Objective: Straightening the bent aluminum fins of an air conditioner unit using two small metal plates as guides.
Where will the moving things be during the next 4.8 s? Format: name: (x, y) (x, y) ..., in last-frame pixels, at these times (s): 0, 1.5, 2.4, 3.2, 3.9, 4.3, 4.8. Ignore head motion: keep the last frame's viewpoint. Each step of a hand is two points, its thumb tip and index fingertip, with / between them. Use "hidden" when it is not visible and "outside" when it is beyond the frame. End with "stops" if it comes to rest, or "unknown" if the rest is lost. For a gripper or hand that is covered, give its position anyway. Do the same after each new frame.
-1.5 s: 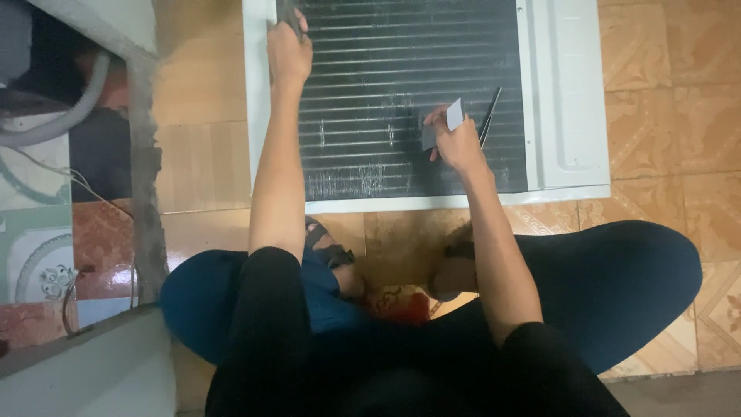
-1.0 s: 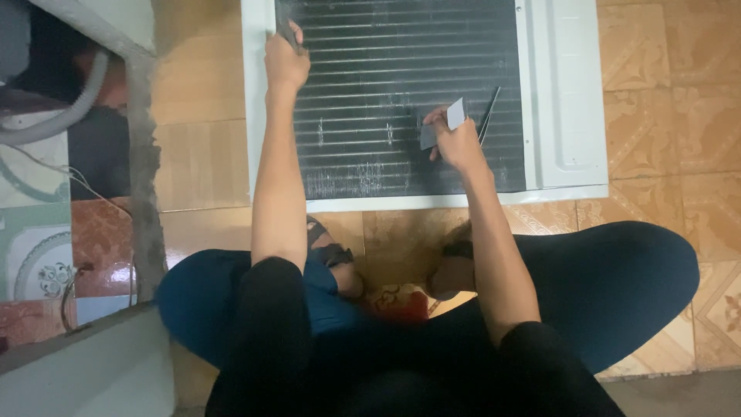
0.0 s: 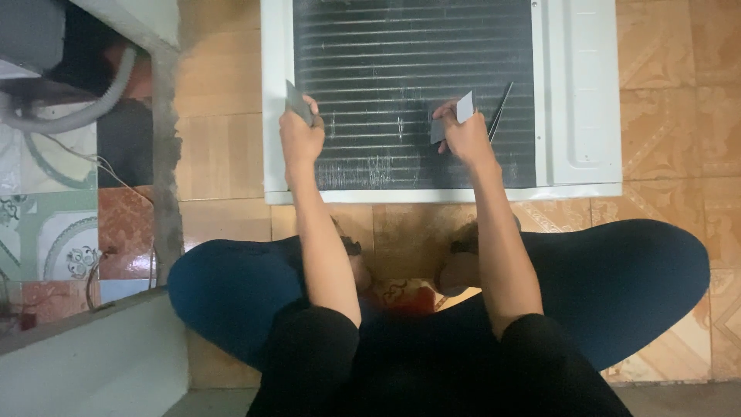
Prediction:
gray-green metal plate: (299, 104) (315, 100) (319, 96) (331, 102) (334, 109) (347, 142) (321, 145)
light silver metal plate: (454, 117) (454, 118) (454, 117) (453, 118) (446, 123) (421, 141) (394, 160)
left hand: (311, 116)/(312, 111) (325, 109)/(328, 107) (328, 106)/(330, 107) (353, 112)/(349, 113) (342, 97)/(354, 109) (355, 130)/(370, 151) (334, 129)/(346, 151)
right hand: (447, 111)/(435, 116) (448, 111)/(435, 115) (447, 112)/(436, 115) (441, 110)/(438, 105) (439, 98)/(430, 120) (414, 121)/(407, 140) (372, 156)/(381, 165)

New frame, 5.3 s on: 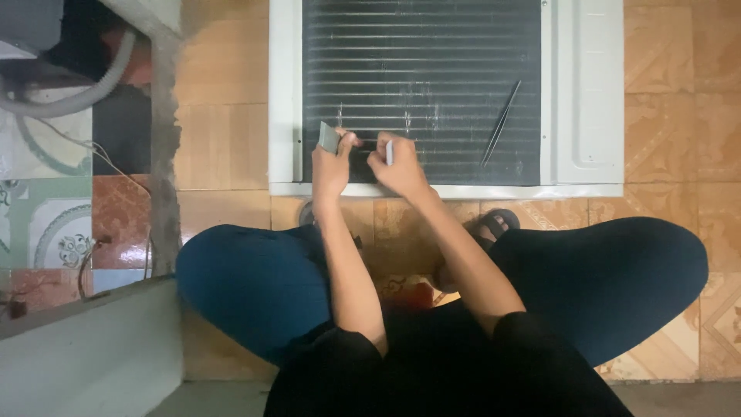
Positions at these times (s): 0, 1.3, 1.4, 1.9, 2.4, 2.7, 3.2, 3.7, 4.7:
gray-green metal plate: (331, 140) (333, 148) (334, 148) (336, 146) (338, 138) (340, 138) (339, 137) (363, 138) (387, 139)
light silver metal plate: (388, 154) (413, 116) (426, 114) (458, 118) (458, 119) (458, 123) (453, 129) (449, 131) (455, 130)
left hand: (353, 133)/(355, 145) (347, 149)/(348, 153) (347, 150)/(348, 153) (349, 149)/(349, 152) (350, 134)/(352, 137) (352, 128)/(354, 129) (346, 120)/(357, 136) (370, 120)/(381, 132) (396, 123)/(405, 130)
right hand: (375, 157)/(384, 162) (398, 107)/(404, 118) (409, 106)/(416, 115) (447, 100)/(453, 113) (445, 101)/(452, 117) (458, 94)/(446, 120) (452, 101)/(442, 126) (449, 104)/(440, 131) (457, 102)/(446, 125)

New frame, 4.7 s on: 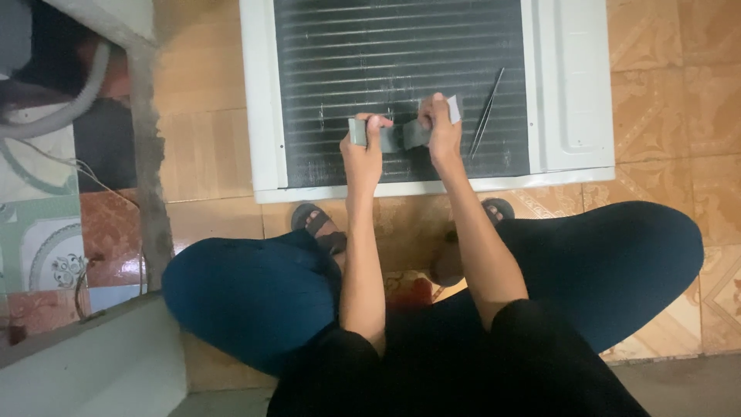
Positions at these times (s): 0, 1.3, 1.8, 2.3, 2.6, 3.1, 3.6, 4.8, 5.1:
gray-green metal plate: (367, 134) (355, 133) (353, 130) (353, 128) (353, 130) (342, 130) stops
light silver metal plate: (437, 120) (431, 123) (412, 134) (433, 124) (427, 128) (414, 136) (414, 140) (392, 149) (396, 160)
left hand: (375, 117)/(385, 124) (365, 116)/(375, 125) (367, 114)/(377, 123) (368, 114)/(377, 122) (367, 114)/(377, 123) (358, 117)/(368, 127) (353, 121)/(361, 133) stops
right hand: (436, 92)/(427, 116) (422, 99)/(419, 126) (408, 113)/(398, 135) (424, 100)/(414, 121) (419, 109)/(411, 134) (409, 116)/(401, 138) (404, 121)/(396, 142) (382, 135)/(375, 152) (386, 141)/(377, 157)

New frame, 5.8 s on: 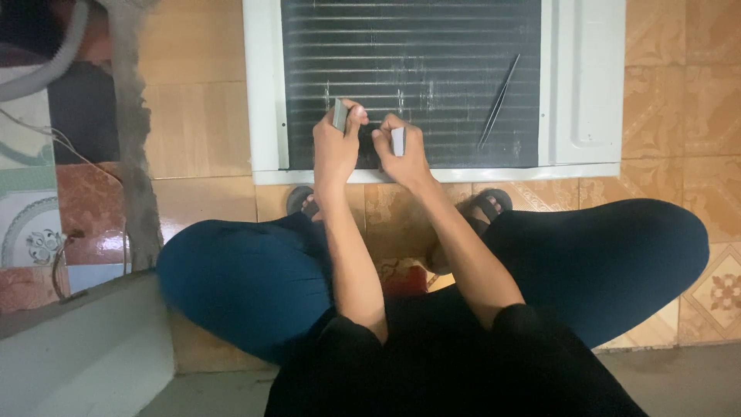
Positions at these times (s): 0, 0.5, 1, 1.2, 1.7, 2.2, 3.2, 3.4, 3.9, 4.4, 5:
gray-green metal plate: (340, 116) (339, 116) (332, 114) (330, 113) (333, 120) (337, 120) (334, 101) (338, 74) (346, 53) (349, 58) (377, 60)
light silver metal plate: (397, 141) (384, 148) (378, 144) (373, 125) (444, 92) (431, 86) (422, 74) (421, 75) (424, 79) (455, 72) (467, 74)
left hand: (360, 105)/(365, 117) (360, 103)/(363, 116) (352, 98)/(358, 113) (349, 98)/(354, 111) (345, 102)/(352, 106) (351, 104)/(358, 108) (344, 83)/(351, 88) (352, 58)/(359, 66) (359, 41)/(366, 50) (364, 68)/(367, 61) (391, 82)/(396, 59)
right hand: (376, 132)/(382, 144) (365, 145)/(377, 150) (364, 147)/(371, 149) (359, 135)/(365, 139) (436, 70)/(432, 78) (436, 57)/(421, 77) (414, 49)/(408, 66) (413, 50)/(407, 68) (419, 55)/(409, 71) (447, 56)/(436, 63) (449, 76)/(445, 74)

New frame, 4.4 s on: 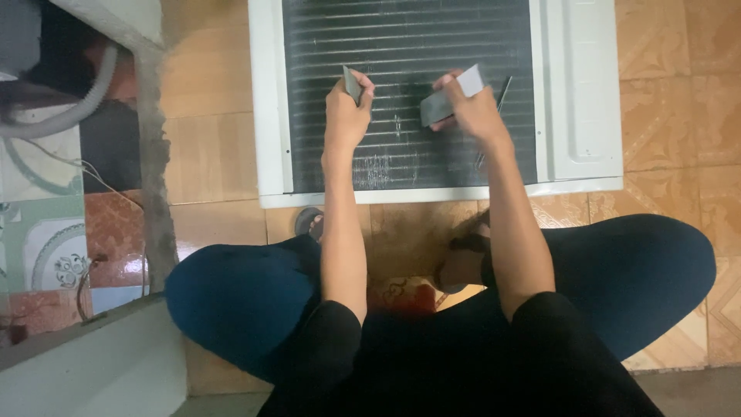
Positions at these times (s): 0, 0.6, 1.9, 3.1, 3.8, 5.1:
gray-green metal plate: (352, 86) (379, 86) (405, 97) (398, 93) stops
left hand: (367, 94)/(369, 87) (393, 106)/(397, 85) (418, 113)/(420, 96) (412, 108)/(413, 92) stops
right hand: (445, 80)/(435, 87) (448, 98)/(444, 96) (455, 106)/(443, 101) (452, 112)/(441, 107) (451, 115)/(439, 110) (451, 100)/(438, 91)

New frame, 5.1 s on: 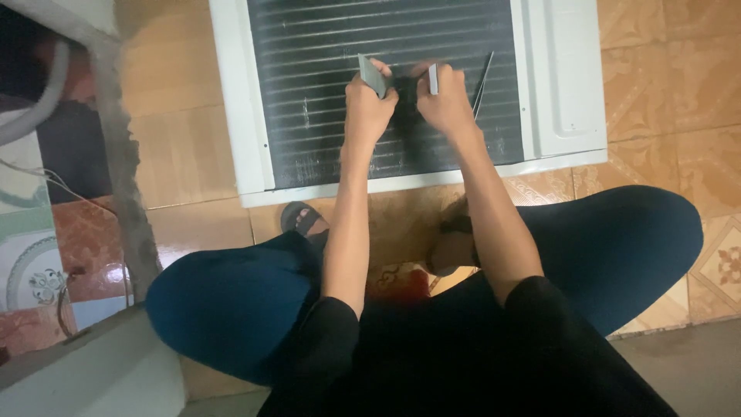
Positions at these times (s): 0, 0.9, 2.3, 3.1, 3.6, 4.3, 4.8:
gray-green metal plate: (373, 76) (375, 78) (377, 78) (377, 78) (378, 80) (362, 147) (371, 147)
light silver metal plate: (432, 81) (436, 75) (430, 81) (420, 91) (446, 80) (454, 140) (440, 146)
left hand: (389, 94)/(389, 75) (389, 94)/(390, 75) (394, 95)/(394, 76) (394, 93)/(395, 80) (394, 97)/(394, 77) (377, 140)/(376, 134) (389, 142)/(387, 132)
right hand: (428, 82)/(414, 73) (431, 85)/(415, 83) (423, 89)/(410, 80) (420, 100)/(405, 91) (435, 88)/(419, 80) (445, 133)/(437, 124) (422, 143)/(413, 137)

